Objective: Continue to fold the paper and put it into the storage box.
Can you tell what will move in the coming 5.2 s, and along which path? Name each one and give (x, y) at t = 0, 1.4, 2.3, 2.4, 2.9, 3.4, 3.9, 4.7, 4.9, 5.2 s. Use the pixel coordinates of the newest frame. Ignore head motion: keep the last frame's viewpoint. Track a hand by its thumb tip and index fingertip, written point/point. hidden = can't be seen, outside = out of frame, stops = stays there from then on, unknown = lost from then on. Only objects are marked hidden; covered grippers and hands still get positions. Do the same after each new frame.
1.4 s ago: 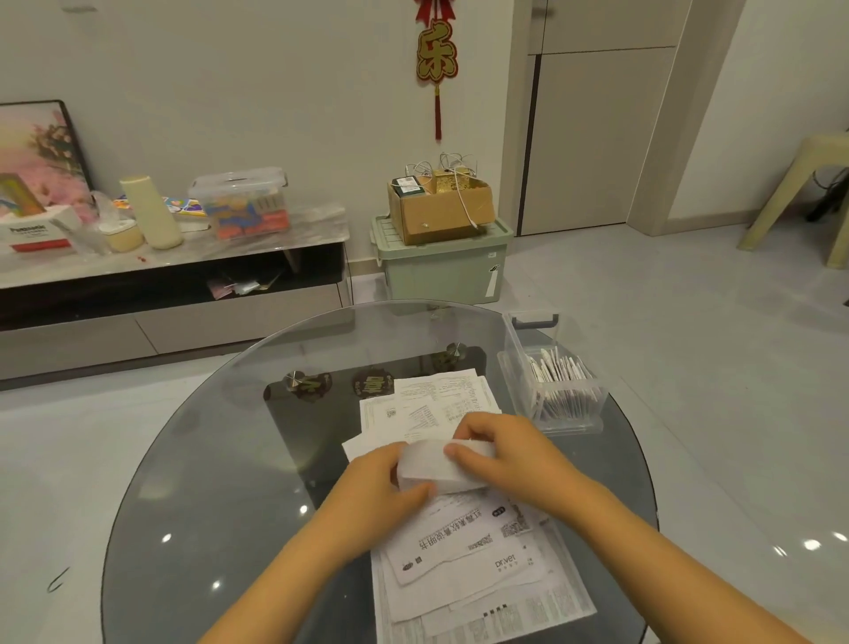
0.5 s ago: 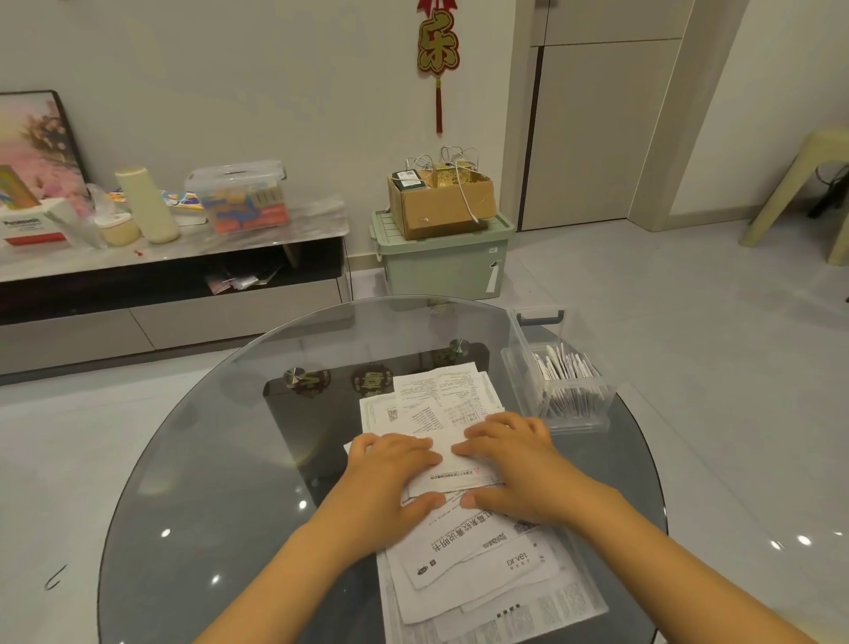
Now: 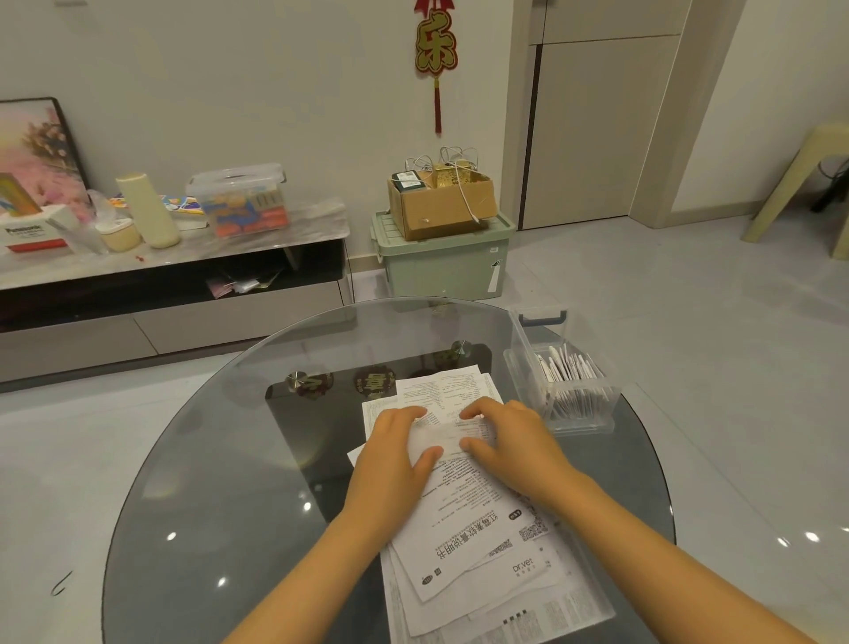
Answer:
white paper leaflet: (442, 437) (446, 446) (468, 419) (481, 406) (553, 345) (613, 337) (591, 356) hidden hidden hidden
left hand: (443, 439)/(428, 400) (457, 454)/(444, 434) (463, 399)/(465, 396) (474, 393)/(479, 390) (540, 338)/(547, 322) (596, 356)/(607, 369) (583, 356)/(589, 371) (582, 347)/(604, 345) (527, 360)/(557, 350) (463, 474)/(479, 443)
right hand: (457, 435)/(455, 407) (455, 453)/(452, 424) (471, 425)/(475, 428) (491, 406)/(491, 409) (567, 357)/(566, 360) (627, 340)/(630, 341) (604, 351)/(606, 358) (602, 342)/(595, 348) (573, 354)/(567, 357) (497, 445)/(489, 437)

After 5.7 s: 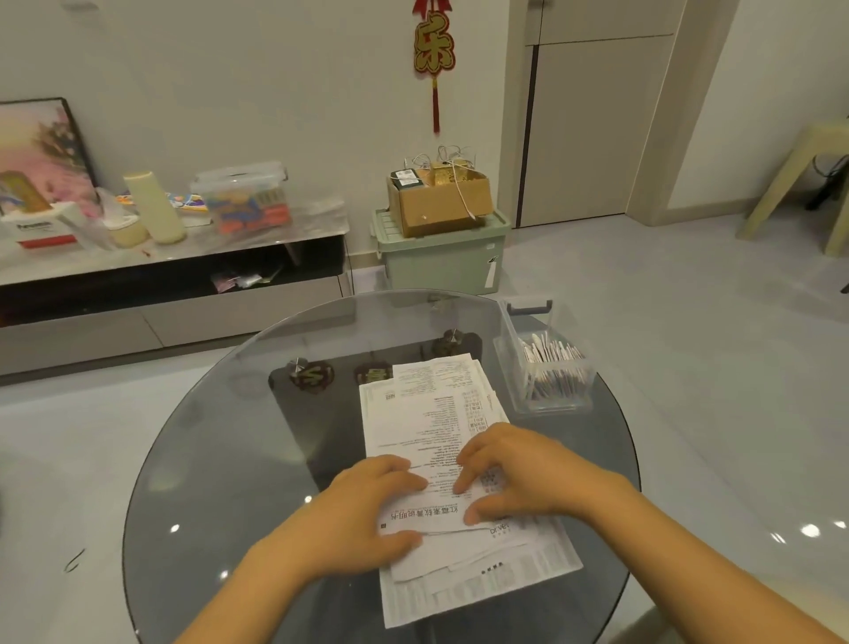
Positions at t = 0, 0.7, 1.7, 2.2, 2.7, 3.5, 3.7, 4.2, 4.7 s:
white leaflet with black heading: (427, 471) (413, 436) (432, 473) (423, 458) (409, 458) (416, 472) (423, 467) (415, 459) (425, 459)
left hand: (423, 531)/(431, 472) (397, 472)/(382, 412) (453, 497)/(444, 438) (433, 460)/(433, 433) (411, 479)/(391, 405) (413, 464)/(416, 464) (419, 452)/(418, 453) (404, 459)/(405, 418) (418, 441)/(419, 441)
right hand: (456, 514)/(444, 480) (441, 421)/(455, 422) (451, 447)/(430, 450) (424, 466)/(397, 425) (413, 462)/(395, 403) (418, 475)/(408, 457) (417, 473)/(419, 462) (419, 458)/(419, 422) (432, 429)/(427, 424)

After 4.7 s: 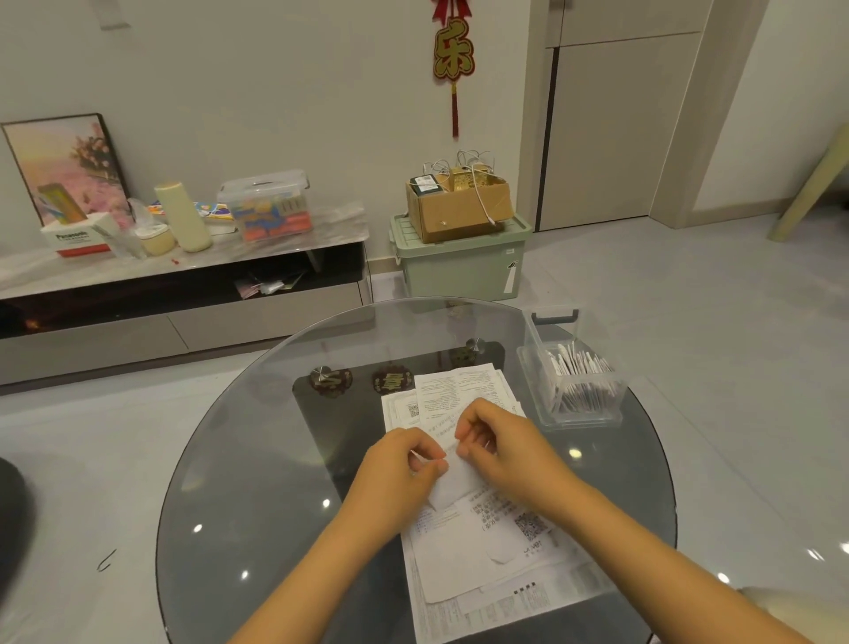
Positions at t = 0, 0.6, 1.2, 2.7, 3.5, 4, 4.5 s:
white leaflet with black heading: (451, 471) (544, 353) (627, 329) hidden hidden hidden hidden
white leaflet with QR codes: (500, 515) (500, 515) (500, 515) (500, 515) (533, 472) (509, 479) (479, 445)
left hand: (445, 453)/(446, 454) (525, 347)/(528, 345) (610, 351)/(619, 357) (596, 356)/(606, 336) (520, 527)/(514, 472) (502, 528)/(508, 486) (470, 474)/(442, 393)
right hand: (459, 442)/(455, 437) (556, 345)/(583, 336) (645, 339)/(632, 311) (644, 355)/(611, 327) (540, 514)/(515, 474) (521, 462)/(511, 467) (486, 470)/(499, 381)

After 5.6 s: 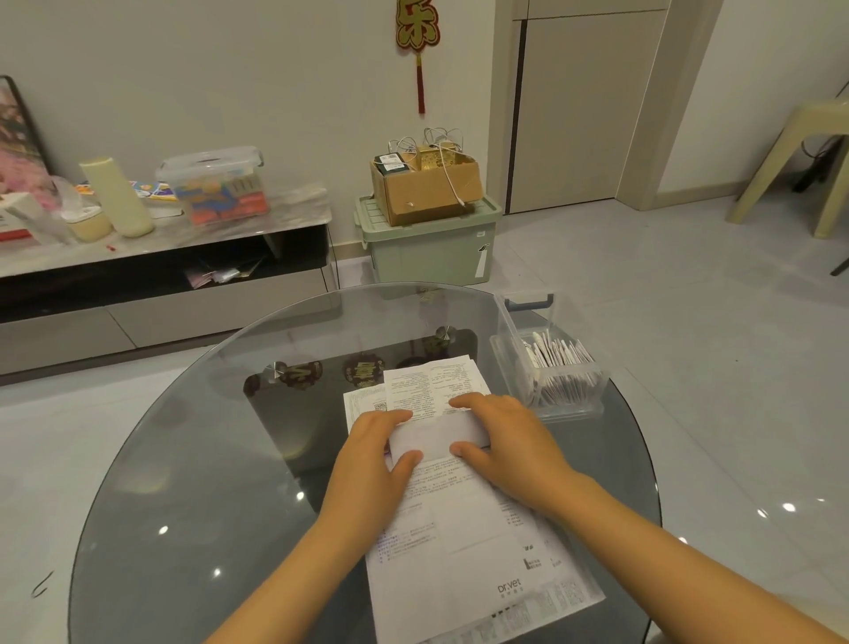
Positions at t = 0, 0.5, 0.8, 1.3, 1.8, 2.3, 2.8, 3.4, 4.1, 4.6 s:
white leaflet with QR codes: (435, 437) (434, 440) (428, 453) (421, 446) (435, 443) (445, 455) (442, 459) (463, 413) (570, 330) (595, 324)
left hand: (420, 443)/(411, 403) (411, 445)/(416, 411) (422, 454)/(427, 425) (438, 433)/(425, 438) (442, 457)/(434, 415) (448, 461)/(449, 408) (449, 469)/(445, 421) (455, 405)/(456, 388) (542, 311)/(560, 309) (580, 340)/(595, 346)
right hand: (445, 436)/(446, 389) (479, 432)/(443, 402) (433, 454)/(426, 433) (440, 438)/(440, 445) (442, 453)/(442, 400) (444, 442)/(452, 440) (433, 463)/(445, 421) (473, 407)/(478, 388) (590, 321)/(575, 316) (607, 323)/(597, 304)

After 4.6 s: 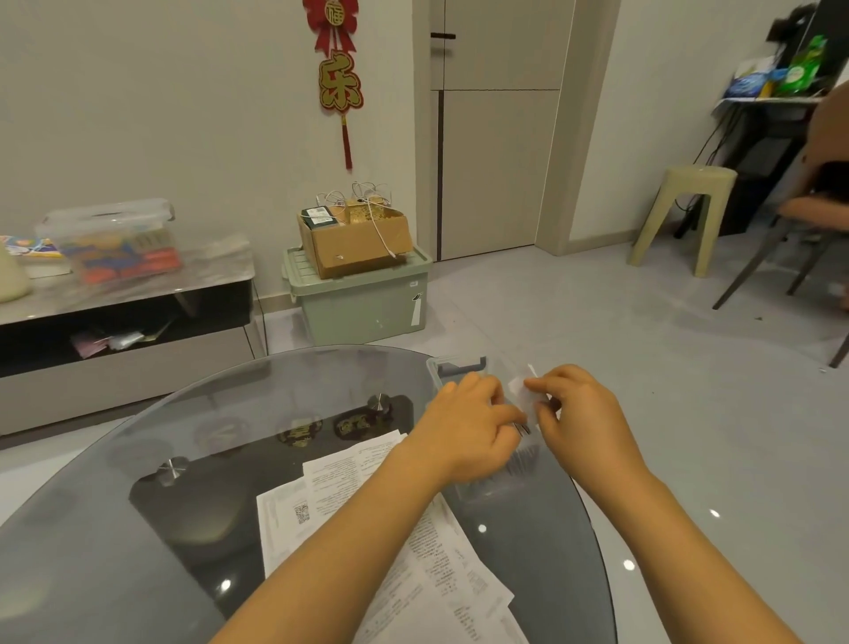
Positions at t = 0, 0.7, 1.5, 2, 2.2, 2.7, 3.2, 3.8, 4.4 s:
white leaflet with blue stripe: outside outside outside outside outside outside (348, 640) (336, 585) (334, 573)
left hand: (513, 417)/(528, 414) (491, 418)/(510, 412) (483, 424)/(508, 395) outside/(410, 581) outside/(386, 594) outside/(376, 589) outside/(356, 622) (340, 614)/(292, 514) (304, 619)/(288, 522)
right hand: (537, 390)/(526, 370) (521, 402)/(498, 379) (539, 419)/(512, 401) (447, 578)/(422, 548) outside/(392, 600) outside/(372, 623) (392, 597)/(405, 608) (352, 555)/(377, 514) (380, 561)/(383, 467)

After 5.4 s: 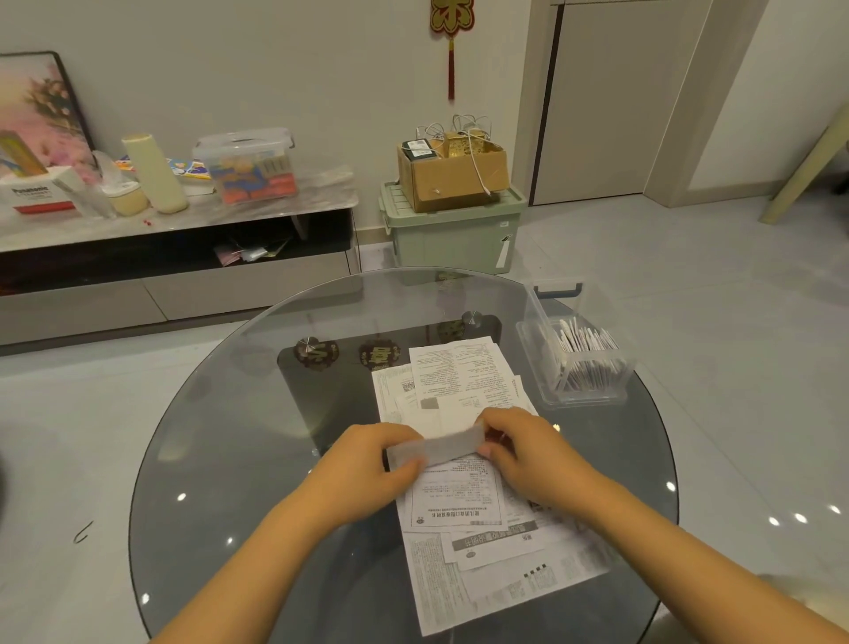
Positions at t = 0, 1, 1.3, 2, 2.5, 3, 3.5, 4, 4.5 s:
white leaflet with blue stripe: (436, 446) (447, 438) (449, 454) (438, 436) (439, 440) (482, 369) (571, 305) (630, 301) (614, 321)
left hand: (422, 454)/(433, 452) (420, 433)/(433, 422) (470, 491)/(449, 439) (434, 445)/(430, 406) (437, 437)/(437, 416) (472, 366)/(464, 357) (556, 306)/(549, 298) (604, 325)/(620, 332) (597, 337)/(600, 353)
right hand: (474, 439)/(485, 450) (471, 438)/(459, 412) (468, 450)/(456, 440) (442, 440)/(450, 403) (457, 421)/(460, 417) (486, 376)/(490, 371) (582, 313)/(582, 315) (651, 309)/(642, 305) (636, 320)/(628, 322)

